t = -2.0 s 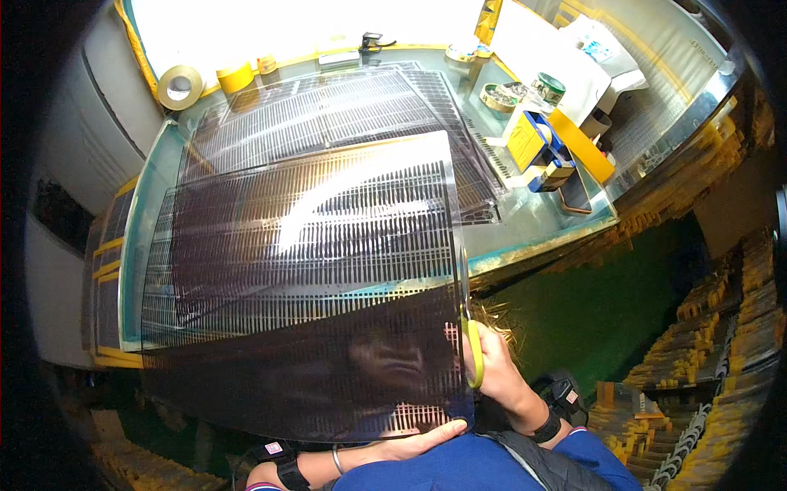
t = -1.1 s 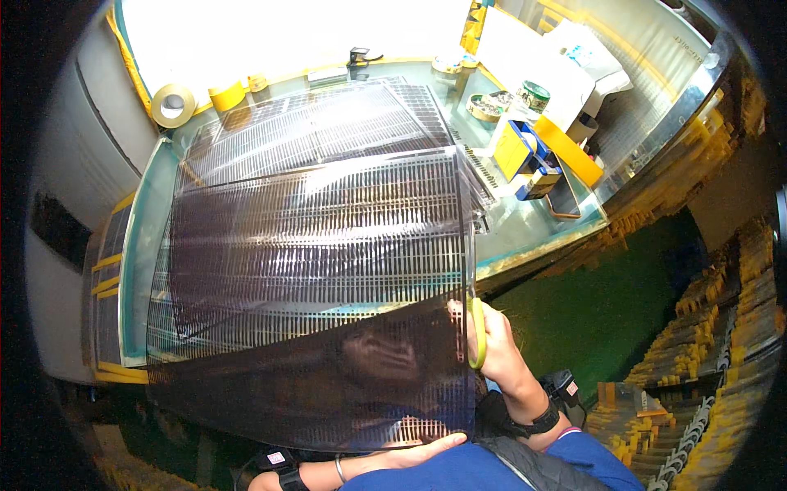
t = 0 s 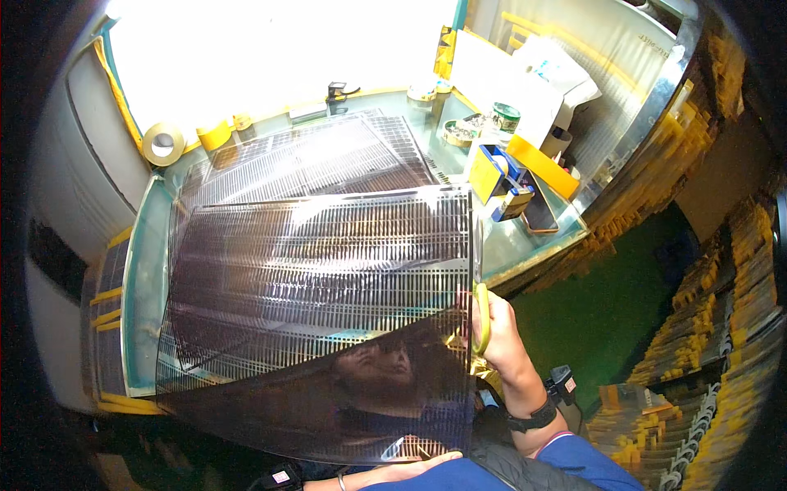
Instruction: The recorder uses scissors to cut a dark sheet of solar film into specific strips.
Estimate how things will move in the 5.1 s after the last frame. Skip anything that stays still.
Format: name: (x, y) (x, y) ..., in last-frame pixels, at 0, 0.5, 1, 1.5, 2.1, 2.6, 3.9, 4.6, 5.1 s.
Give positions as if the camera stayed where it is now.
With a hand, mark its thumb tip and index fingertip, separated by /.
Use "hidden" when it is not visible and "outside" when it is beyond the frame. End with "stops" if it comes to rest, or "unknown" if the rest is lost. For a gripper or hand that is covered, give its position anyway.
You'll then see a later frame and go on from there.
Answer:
green-handled scissors: (481, 287) (494, 263) (487, 264) (412, 391) (431, 375) (431, 390) (432, 326) (419, 388) (418, 380)
dark slotted film sheet: (325, 317) (332, 309) (318, 288) (265, 278) (288, 283) (287, 278) (264, 297) (267, 299) (269, 303)
left hand: (447, 452)/(448, 459) (443, 452)/(439, 460) (384, 458)/(374, 469) (364, 355)/(377, 353) (416, 350)/(423, 360) (408, 368)/(409, 373) (231, 393)/(231, 397) (395, 352)/(404, 353) (408, 354)/(412, 365)
right hand: (467, 307)/(459, 307) (479, 276)/(468, 279) (468, 278)/(464, 297) (395, 405)/(399, 419) (420, 386)/(401, 384) (435, 401)/(417, 418) (400, 350)/(407, 350) (410, 404)/(394, 402) (405, 393)/(389, 372)

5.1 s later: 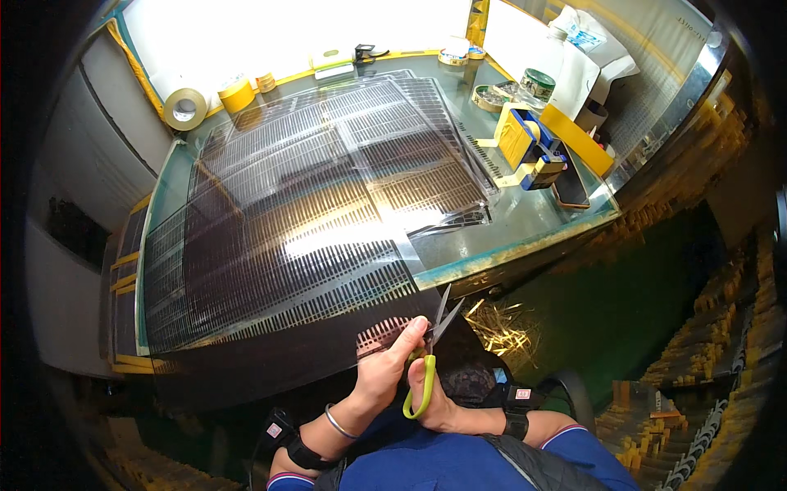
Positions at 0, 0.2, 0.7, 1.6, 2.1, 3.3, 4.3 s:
green-handled scissors: (429, 351) (429, 352) (433, 362) (443, 375) (442, 371) (456, 360) (466, 343)
dark slotted film sheet: (280, 260) (280, 260) (282, 255) (286, 255) (280, 261) (298, 275) (312, 283)
left hand: (421, 322)/(424, 334) (422, 324)/(424, 337) (415, 332)/(412, 348) (408, 345)/(407, 352) (415, 344)/(416, 353) (440, 377)/(442, 391) (458, 405)/(463, 412)
right hand: (413, 364)/(401, 340) (413, 363)/(403, 340) (424, 377)/(409, 383) (425, 393)/(443, 399) (424, 386)/(439, 400) (445, 380)/(450, 387) (453, 353)/(459, 367)

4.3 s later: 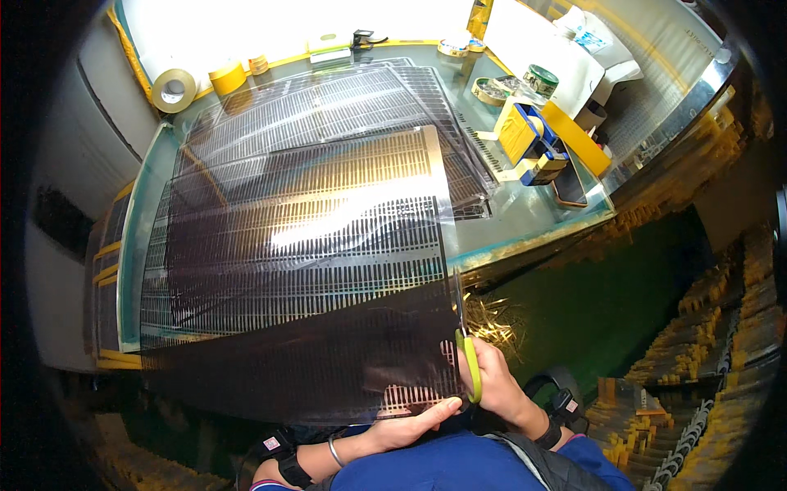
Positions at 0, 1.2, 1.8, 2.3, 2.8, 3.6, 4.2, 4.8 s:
green-handled scissors: (465, 339) (476, 312) (487, 289) (495, 278) (504, 268) (520, 252) (531, 233) (495, 254)
dark slotted film sheet: (305, 274) (316, 278) (326, 277) (330, 278) (337, 276) (344, 271) (350, 269) (307, 229)
left hand: (457, 403)/(462, 410) (466, 417)/(471, 433) (461, 423)/(469, 432) (459, 427)/(465, 433) (453, 432)/(466, 435) (453, 433)/(462, 438) (454, 432)/(459, 438) (286, 405)/(297, 413)
right hand: (452, 349)/(457, 363) (464, 322)/(459, 336) (471, 300)/(464, 310) (478, 289)/(473, 298) (493, 279)/(485, 290) (505, 263)/(497, 274) (517, 243)/(506, 257) (473, 262)/(476, 287)

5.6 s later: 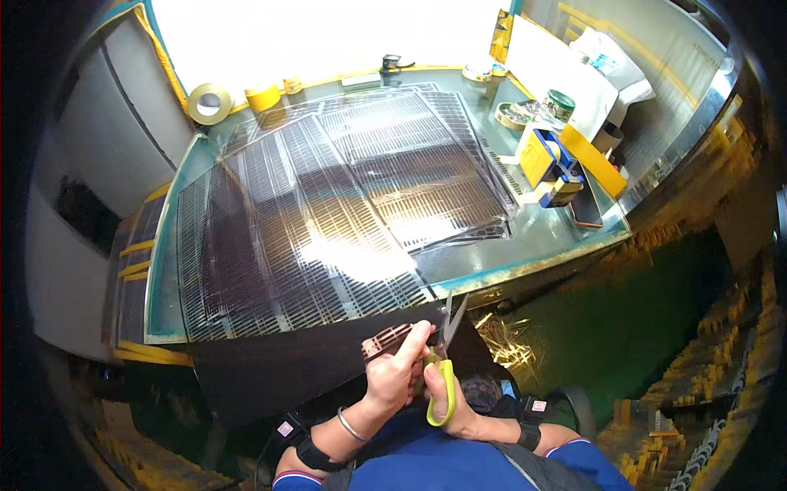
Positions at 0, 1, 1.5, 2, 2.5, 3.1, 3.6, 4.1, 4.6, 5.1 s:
green-handled scissors: (441, 357) (483, 325) (480, 306) (544, 228) (471, 350) (461, 363) (463, 360) (491, 340) (494, 277) (508, 291)
dark slotted film sheet: (301, 264) (288, 244) (292, 248) (286, 256) (307, 253) (319, 264) (322, 268) (315, 264) (297, 235) (313, 241)
left hand: (421, 326)/(428, 338) (383, 393)/(383, 365) (168, 364)/(184, 367) (311, 399)/(317, 402) (395, 369)/(407, 372) (422, 383)/(433, 388) (429, 390)/(439, 396) (427, 377)/(435, 385) (301, 365)/(317, 366) (175, 360)/(185, 369)
right hand: (424, 368)/(410, 373) (459, 339)/(451, 341) (442, 318)/(439, 322) (495, 228)/(499, 230) (453, 363)/(446, 366) (448, 377)/(443, 383) (451, 374)/(449, 382) (480, 346)/(462, 359) (457, 298)/(459, 293) (478, 314)/(476, 313)

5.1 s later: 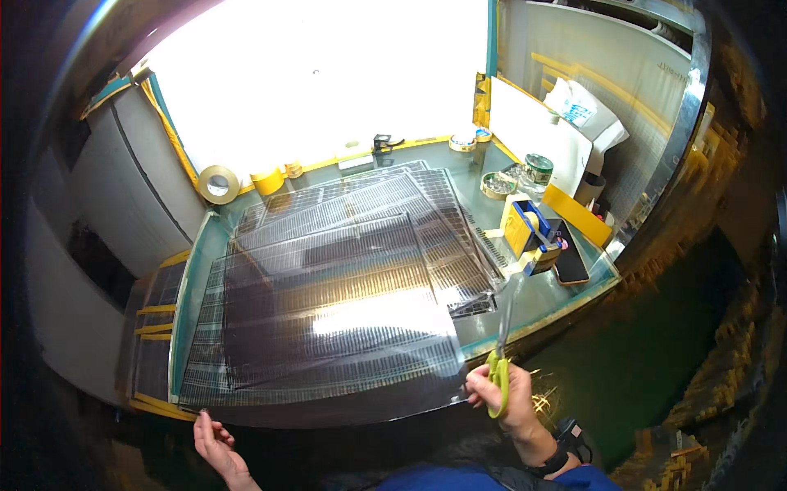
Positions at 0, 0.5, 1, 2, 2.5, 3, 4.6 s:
green-handled scissors: (499, 356) (483, 402) (465, 414) (468, 423) (472, 419) (474, 409) (534, 274)
dark slotted film sheet: (326, 322) (324, 331) (340, 343) (345, 347) (345, 351) (346, 356) (286, 290)
left hand: (202, 413)/(212, 422) (419, 421)/(428, 431) (442, 438)/(451, 444) (450, 446)/(452, 462) (459, 455)/(457, 472) (465, 464)/(463, 480) (283, 403)/(267, 384)
right hand: (473, 378)/(472, 377) (461, 418)/(456, 420) (456, 427)/(452, 432) (460, 435)/(463, 445) (463, 430)/(466, 437) (463, 420)/(466, 429) (509, 287)/(512, 280)

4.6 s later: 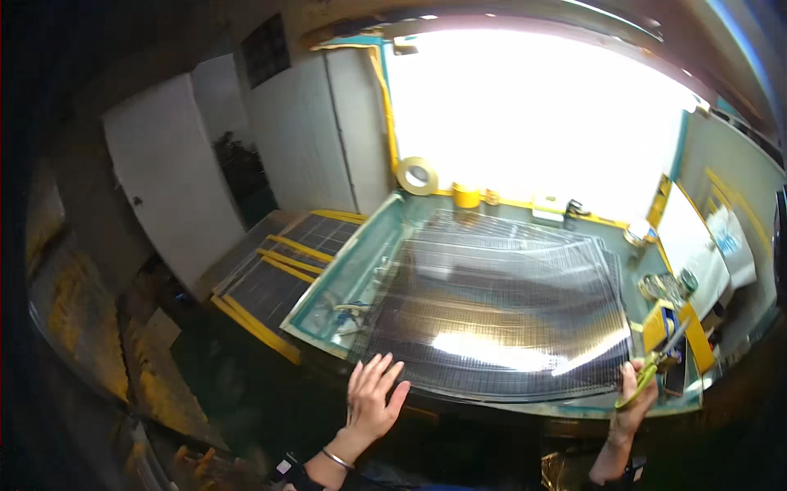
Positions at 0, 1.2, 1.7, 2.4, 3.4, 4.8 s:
green-handled scissors: (649, 366) hidden hidden (554, 343) (591, 400) (619, 383)
clear film sheet with small marks: hidden hidden hidden hidden (349, 295) (472, 335)
right hand: (628, 369)/(632, 365) (566, 329)/(560, 331) (544, 336)/(539, 334) (539, 345)/(535, 343) (572, 397)/(571, 399) (612, 401)/(626, 394)

